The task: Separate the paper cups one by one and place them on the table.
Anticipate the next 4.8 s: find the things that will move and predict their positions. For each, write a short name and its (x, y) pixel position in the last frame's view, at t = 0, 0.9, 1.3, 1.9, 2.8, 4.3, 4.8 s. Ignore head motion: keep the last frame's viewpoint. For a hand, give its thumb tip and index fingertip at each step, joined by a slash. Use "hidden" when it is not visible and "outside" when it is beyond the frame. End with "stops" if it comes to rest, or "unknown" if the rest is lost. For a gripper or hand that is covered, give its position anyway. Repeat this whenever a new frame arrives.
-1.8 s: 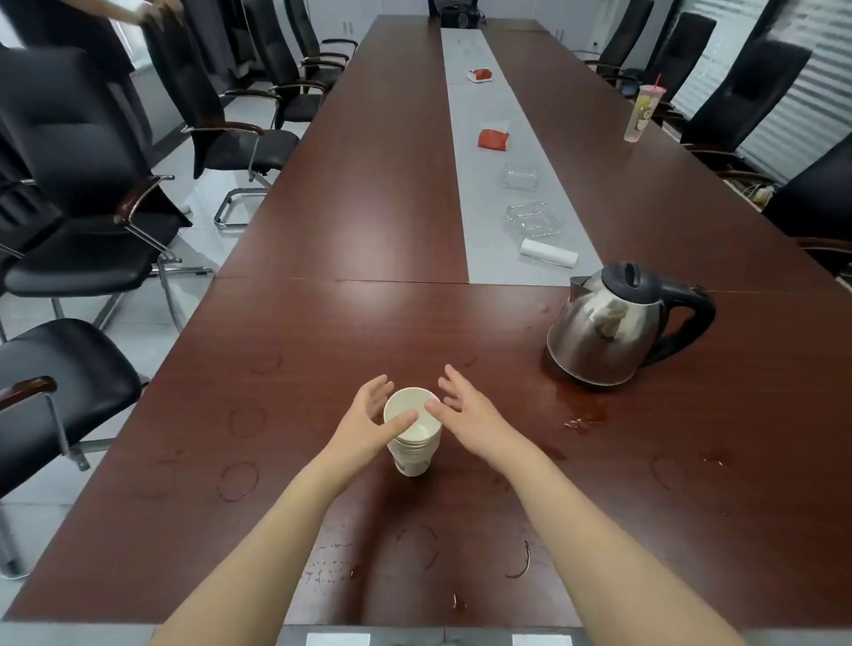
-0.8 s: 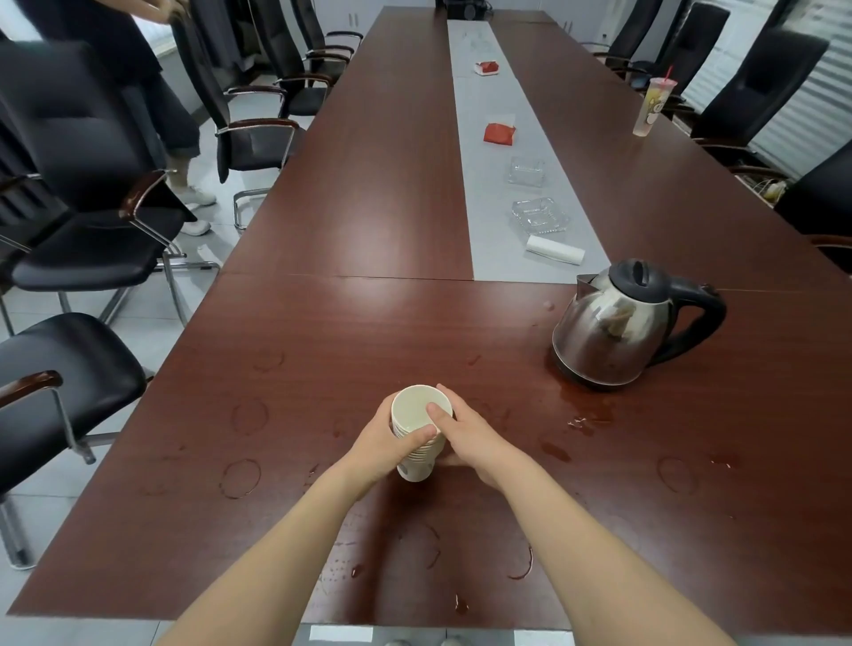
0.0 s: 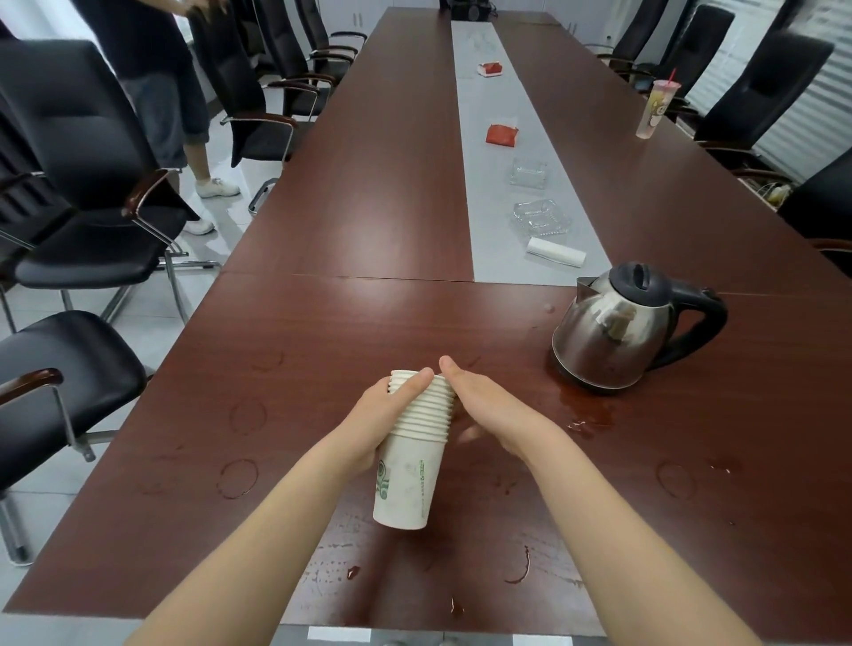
stack of white paper cups: (413, 450) (411, 462) (413, 490) (410, 485) (391, 485) (413, 486) (399, 492)
white paper cup: hidden hidden (439, 385) (436, 390) (475, 435) (459, 460) (459, 460)
left hand: (440, 374)/(445, 394) (435, 386)/(440, 405) (445, 412)/(450, 428) (446, 411)/(434, 417) (410, 414)/(405, 431) (426, 403)/(437, 422) (415, 414)/(423, 432)
right hand: (437, 358)/(421, 388) (432, 378)/(431, 388) (455, 352)/(453, 365) (447, 366)/(446, 380) (471, 434)/(476, 442) (423, 419)/(413, 418) (405, 416)/(402, 421)

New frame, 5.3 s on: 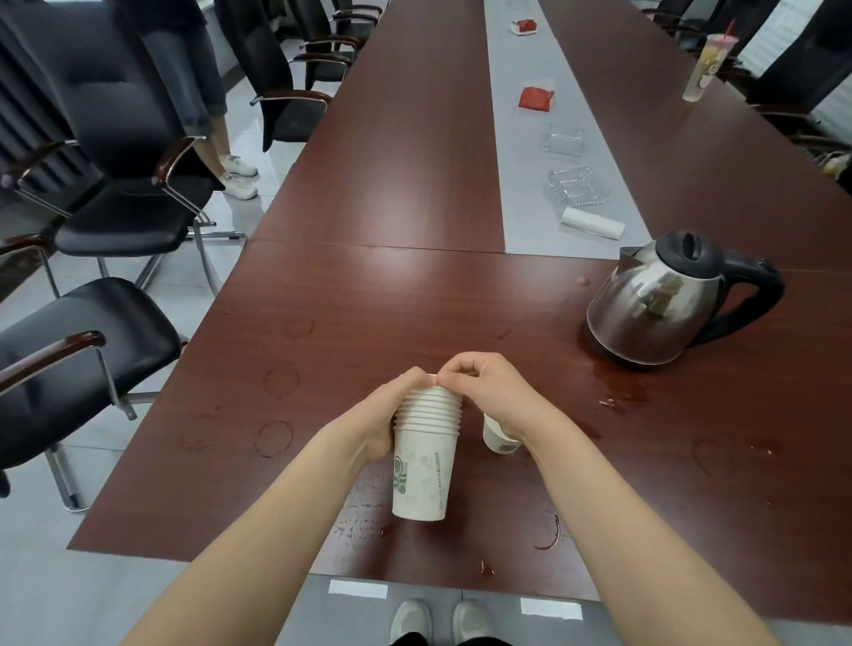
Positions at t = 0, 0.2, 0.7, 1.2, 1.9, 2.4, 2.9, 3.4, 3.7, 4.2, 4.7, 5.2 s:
stack of white paper cups: (425, 452) (423, 450) (427, 443) (406, 460) (351, 443) (356, 443) (363, 441) (383, 435) (389, 444) (324, 456) (234, 460) (207, 453)
white paper cup: hidden hidden hidden (442, 358) (415, 395) (415, 411) stops
white paper cup: hidden hidden hidden hidden hidden hidden hidden hidden hidden (334, 358) (255, 373) (265, 356)
left hand: (441, 385)/(454, 399) (433, 386)/(450, 403) (439, 382)/(455, 398) (418, 391)/(435, 407) (352, 378)/(365, 395) (358, 376)/(370, 391) (365, 373)/(380, 388) (384, 357)/(407, 380) (391, 369)/(410, 388) (344, 379)/(361, 397) (259, 388)/(276, 405) (230, 385)/(246, 405)
right hand: (433, 376)/(435, 385) (431, 374)/(434, 384) (441, 361)/(437, 372) (461, 340)/(463, 342) (416, 402)/(420, 398) (419, 426)/(415, 421) (414, 397)/(414, 396) (391, 358)/(389, 369) (396, 362)/(396, 378) (361, 326)/(357, 342) (289, 352)/(286, 360) (311, 333)/(300, 346)

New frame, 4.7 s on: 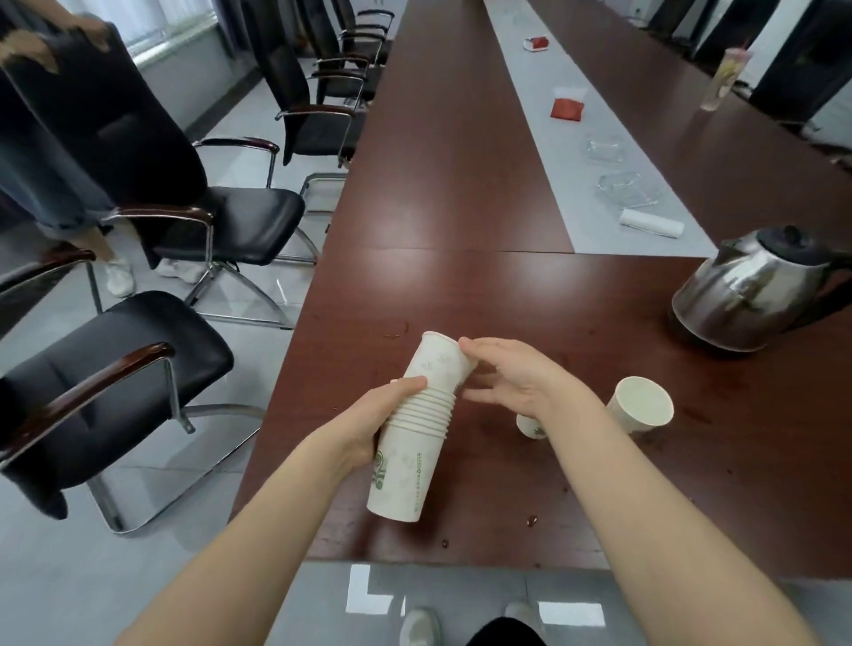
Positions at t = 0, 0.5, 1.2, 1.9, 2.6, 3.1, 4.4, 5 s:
stack of white paper cups: (410, 452) (372, 448) (379, 445) (398, 447) (394, 439) (387, 432) (380, 450) (352, 456)
white paper cup: (441, 362) (433, 346) (454, 402) (445, 408) stops
white paper cup: hidden hidden hidden hidden hidden hidden (382, 350) (355, 345)
left hand: (428, 380)/(440, 397) (388, 380)/(400, 399) (393, 378)/(406, 395) (413, 377)/(425, 401) (409, 372)/(418, 396) (403, 367)/(413, 387) (397, 377)/(407, 391) (363, 385)/(370, 394)
right hand: (454, 344)/(453, 351) (461, 326)/(455, 339) (452, 416)/(462, 367) (455, 359)/(449, 349) (402, 374)/(397, 383) (404, 361)/(398, 370) (414, 338)/(415, 347) (378, 332)/(378, 328)

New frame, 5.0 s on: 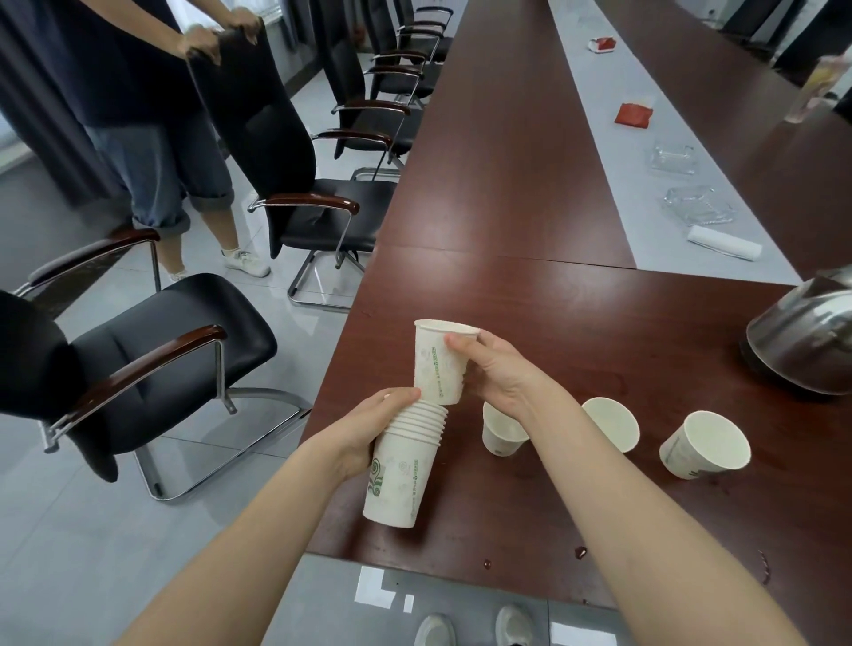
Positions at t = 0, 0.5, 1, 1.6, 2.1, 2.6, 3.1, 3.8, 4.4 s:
stack of white paper cups: (403, 464) (356, 465) (349, 477) (365, 472) (425, 446) (440, 449) (442, 454) (412, 440) (380, 412)
white paper cup: (442, 361) (416, 393) (422, 411) (430, 399) stops
white paper cup: hidden hidden hidden hidden hidden hidden (476, 375) (462, 328) (440, 332)
left hand: (421, 393)/(424, 401) (361, 396)/(373, 413) (356, 408)/(364, 426) (373, 402)/(382, 421) (435, 369)/(452, 402) (455, 379)/(470, 402) (468, 388)/(468, 408) (427, 376)/(442, 399) (375, 352)/(407, 374)
right hand: (442, 340)/(441, 336) (402, 409)/(429, 367) (412, 433)/(432, 388) (429, 451)/(468, 396) (444, 379)/(433, 387) (461, 385)/(461, 391) (479, 357)/(481, 368) (455, 309)/(461, 311) (429, 346)/(441, 315)

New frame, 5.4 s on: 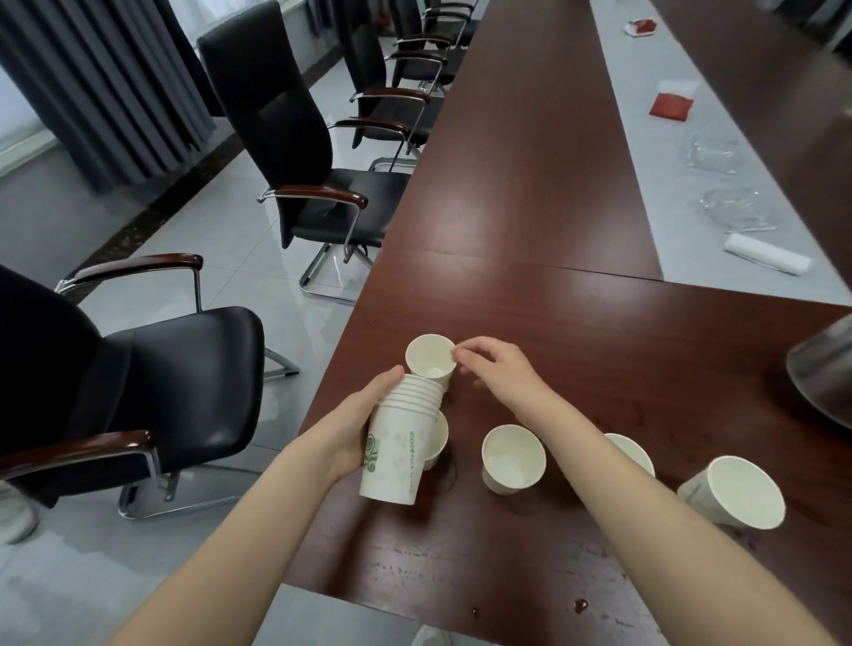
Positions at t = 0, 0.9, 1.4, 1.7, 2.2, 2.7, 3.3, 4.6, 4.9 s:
stack of white paper cups: (399, 441) (438, 439) (446, 445) (452, 445) (458, 476) (440, 466) (435, 456) (522, 453) (567, 457)
white paper cup: hidden hidden hidden hidden (493, 385) (508, 365) (504, 374) stops
left hand: (407, 369)/(431, 396) (459, 377)/(469, 395) (469, 385)/(478, 397) (474, 387)/(480, 402) (488, 410)/(499, 423) (460, 395)/(468, 420) (444, 384)/(460, 406) (560, 380)/(552, 410) (597, 390)/(604, 414)
right hand: (456, 354)/(448, 353) (468, 372)/(463, 381) (485, 376)/(473, 385) (491, 373)/(477, 385) (500, 361)/(504, 374) (507, 350)/(527, 319) (491, 386)/(513, 342) (548, 393)/(545, 404) (603, 395)/(610, 408)

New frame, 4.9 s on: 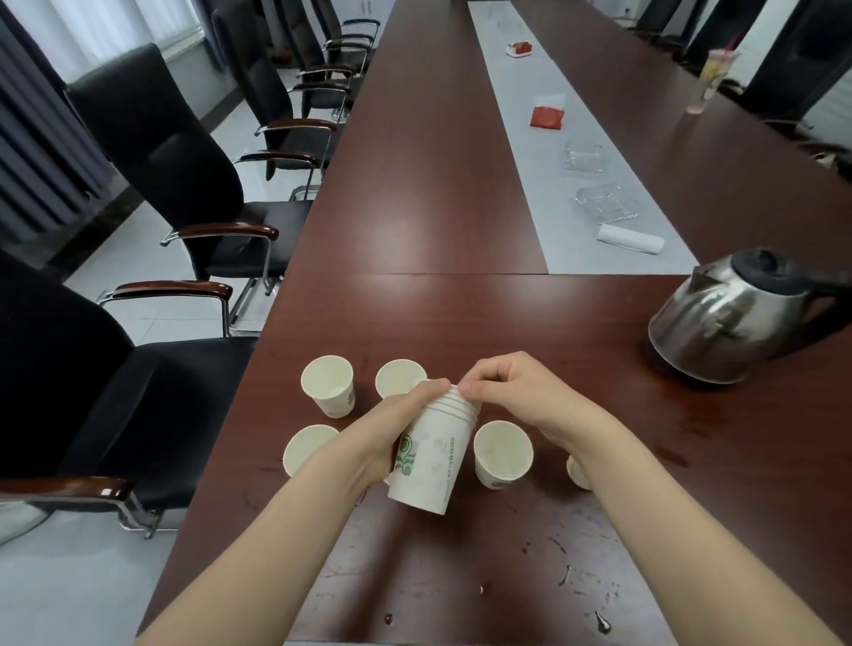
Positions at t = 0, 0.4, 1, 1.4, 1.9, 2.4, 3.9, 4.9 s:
stack of white paper cups: (434, 450) (474, 442) (493, 437) (500, 456) (496, 452) (449, 440) (504, 429) (516, 444)
white paper cup: hidden hidden hidden (524, 374) (518, 369) (495, 361) (511, 360) (511, 360)
left hand: (453, 385)/(464, 405) (489, 380)/(497, 397) (508, 379)/(515, 395) (519, 396)/(528, 415) (517, 386)/(509, 403) (447, 381)/(469, 407) (510, 358)/(521, 393) (526, 385)/(538, 406)
right hand: (456, 388)/(455, 399) (494, 375)/(494, 388) (511, 366)/(506, 384) (521, 352)/(527, 366) (525, 344)/(503, 356) (484, 362)/(493, 325) (514, 370)/(520, 379) (542, 348)/(554, 360)

